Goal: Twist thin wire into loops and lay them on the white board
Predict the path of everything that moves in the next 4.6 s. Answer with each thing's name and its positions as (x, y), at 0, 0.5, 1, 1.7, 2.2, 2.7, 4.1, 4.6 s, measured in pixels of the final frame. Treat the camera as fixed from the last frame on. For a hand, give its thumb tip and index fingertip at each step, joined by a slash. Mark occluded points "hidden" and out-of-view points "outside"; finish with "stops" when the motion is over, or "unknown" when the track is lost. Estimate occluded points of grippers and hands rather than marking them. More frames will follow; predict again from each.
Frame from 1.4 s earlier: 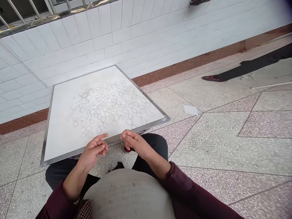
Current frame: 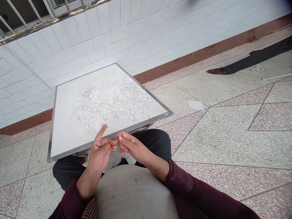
left hand: (111, 143)/(105, 126) (109, 142)/(102, 125) (114, 147)/(119, 138) (109, 145)/(114, 134) (109, 144)/(115, 133) (107, 144)/(111, 133) (104, 138)/(102, 127) (107, 139)/(107, 128)
right hand: (119, 136)/(117, 142) (118, 136)/(116, 142) (110, 149)/(110, 146) (116, 141)/(117, 144) (118, 137)/(118, 139) (119, 136)/(118, 139) (117, 139)/(114, 141) (118, 139)/(115, 144)

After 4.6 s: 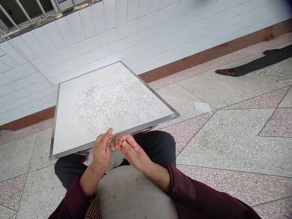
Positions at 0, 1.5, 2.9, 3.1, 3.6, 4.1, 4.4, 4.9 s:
left hand: (110, 141)/(111, 129) (107, 136)/(103, 128) (110, 138)/(106, 130) (109, 138)/(105, 130) (114, 140)/(110, 133) stops
right hand: (123, 141)/(120, 146) (113, 148)/(107, 148) (115, 144)/(112, 137) (114, 143)/(111, 136) (115, 141)/(113, 138) (115, 141)/(116, 140) stops

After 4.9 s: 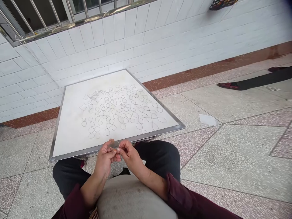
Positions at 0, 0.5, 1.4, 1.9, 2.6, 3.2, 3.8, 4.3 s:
thin wire piece: (115, 148) (116, 150) (114, 150) (117, 151) (117, 148) (118, 151) (120, 154) (120, 155)
left hand: (118, 149)/(114, 140) (119, 151)/(111, 137) (119, 152)/(111, 137) (121, 155)/(116, 142) (116, 148)/(113, 142) (118, 152)/(115, 145) (123, 159)/(121, 149) (123, 159)/(122, 149)
right hand: (118, 148)/(120, 148) (118, 146)/(117, 149) (116, 147)/(114, 151) (118, 146)/(116, 149) (118, 145)/(117, 142) (121, 150)/(116, 147) (121, 147)/(119, 149) (121, 150)/(120, 154)

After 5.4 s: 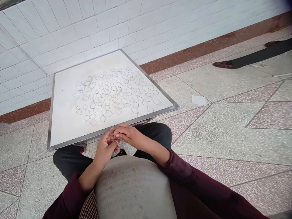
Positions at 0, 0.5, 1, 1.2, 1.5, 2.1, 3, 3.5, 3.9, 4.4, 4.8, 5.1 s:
thin wire piece: (115, 137) (116, 138) (113, 134) (110, 135) (109, 135) (111, 134) (113, 135) (114, 135) (114, 134) (113, 136) (110, 137) (111, 137)
left hand: (119, 139)/(116, 131) (120, 143)/(118, 132) (111, 134)/(107, 127) (108, 132)/(103, 126) (106, 130)/(102, 125) (109, 131)/(105, 126) (113, 134)/(108, 127) (114, 135)/(109, 126) (113, 138)/(109, 125) (114, 140)/(108, 125) (112, 139)/(105, 124) (112, 139)/(108, 124)
right hand: (117, 133)/(115, 138) (117, 133)/(116, 139) (116, 132)/(117, 132) (112, 137)/(112, 138) (110, 138)/(110, 136) (114, 135)/(112, 135) (116, 130)/(114, 130) (117, 129)/(114, 130) (115, 130)/(115, 132) (113, 132)/(113, 135) (111, 134)/(112, 135) (112, 135)/(112, 137)

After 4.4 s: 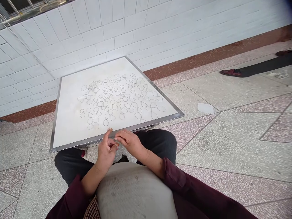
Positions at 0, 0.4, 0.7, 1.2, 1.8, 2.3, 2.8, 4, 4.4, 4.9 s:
left hand: (116, 144)/(111, 129) (115, 143)/(108, 128) (115, 143)/(111, 128) (118, 145)/(114, 132) (110, 137)/(103, 129) (111, 137)/(104, 128) (110, 137)/(103, 129) (113, 141)/(108, 131) (113, 141)/(110, 133) (112, 142)/(111, 136)
right hand: (116, 136)/(116, 140) (114, 139)/(115, 140) (115, 139)/(114, 142) (114, 138)/(115, 141) (113, 141)/(112, 142) (116, 141)/(115, 142) (113, 142)/(114, 143) (116, 136)/(117, 137) stops

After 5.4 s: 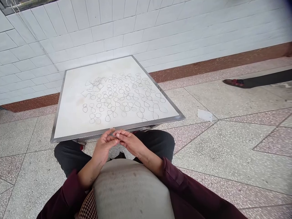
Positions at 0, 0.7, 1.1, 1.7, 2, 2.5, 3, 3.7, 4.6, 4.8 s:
thin wire piece: (117, 137) (113, 137) (113, 136) (113, 133) (113, 126) (113, 121) (111, 121) (109, 121) (112, 118) (111, 119)
left hand: (119, 139)/(115, 130) (114, 135)/(109, 126) (113, 134)/(108, 126) (112, 131)/(108, 125) (112, 126)/(110, 121) (113, 124)/(108, 119) (111, 123)/(106, 117) (109, 120)/(105, 116) stops
right hand: (116, 134)/(114, 135) (115, 136)/(112, 134) (113, 136)/(112, 135) (115, 132)/(115, 132) (115, 123)/(115, 123) (115, 118)/(115, 118) (113, 120)/(113, 120) (111, 121)/(110, 119) (112, 116)/(113, 117) (111, 117)/(112, 118)

